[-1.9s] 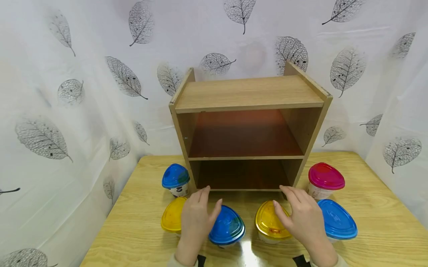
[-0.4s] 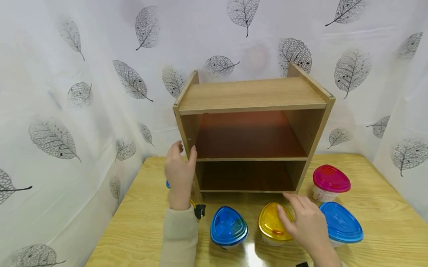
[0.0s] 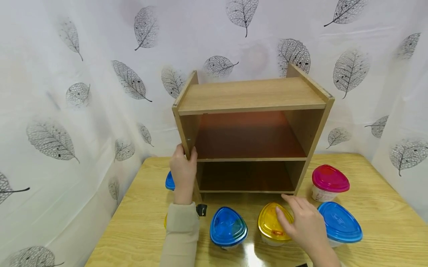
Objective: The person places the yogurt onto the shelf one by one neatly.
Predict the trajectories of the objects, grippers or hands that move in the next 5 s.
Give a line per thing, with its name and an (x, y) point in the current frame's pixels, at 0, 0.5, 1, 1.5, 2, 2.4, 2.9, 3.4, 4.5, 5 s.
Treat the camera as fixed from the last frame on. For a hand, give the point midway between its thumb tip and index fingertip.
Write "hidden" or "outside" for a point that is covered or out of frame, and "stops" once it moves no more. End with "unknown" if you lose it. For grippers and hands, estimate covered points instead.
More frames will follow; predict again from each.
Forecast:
pink-lidded strawberry yogurt cup: (329, 183) (329, 183) (329, 183) (329, 183) (329, 183) (329, 183) (329, 183) (325, 182) (321, 184) (319, 183)
right hand: (279, 202) (281, 201) (293, 196) (315, 187) (330, 172) (335, 166) (335, 173) (329, 180) (325, 176) (326, 179)

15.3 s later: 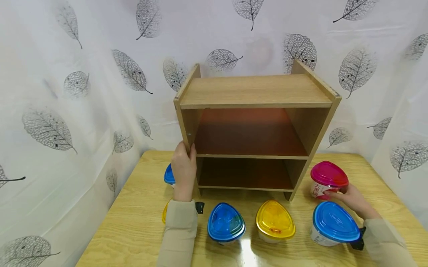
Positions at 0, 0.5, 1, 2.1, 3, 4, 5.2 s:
pink-lidded strawberry yogurt cup: (328, 180) (338, 170) (343, 163) (351, 149) (364, 139) (386, 123) (378, 94)
right hand: (329, 185) (340, 175) (341, 164) (349, 150) (364, 140) (384, 126) (376, 101)

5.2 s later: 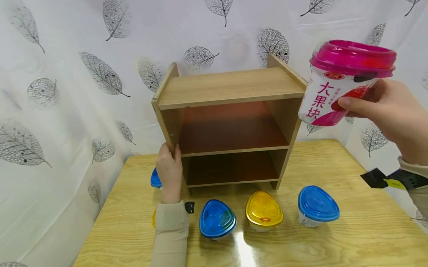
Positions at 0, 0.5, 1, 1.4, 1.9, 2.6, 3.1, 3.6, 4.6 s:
pink-lidded strawberry yogurt cup: (342, 84) (314, 68) (284, 57) (257, 62) (250, 62) (246, 63) (244, 63) (228, 63) (210, 64)
right hand: (340, 90) (311, 74) (283, 64) (258, 68) (250, 68) (249, 66) (258, 63) (243, 61) (225, 62)

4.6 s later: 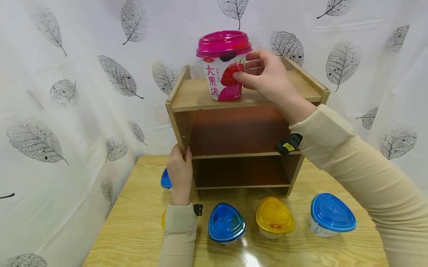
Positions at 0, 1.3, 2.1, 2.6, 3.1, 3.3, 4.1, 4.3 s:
pink-lidded strawberry yogurt cup: (225, 67) (196, 67) stops
right hand: (240, 65) (220, 70) (257, 90) (264, 120) (266, 143) (265, 151) (278, 171) (288, 176)

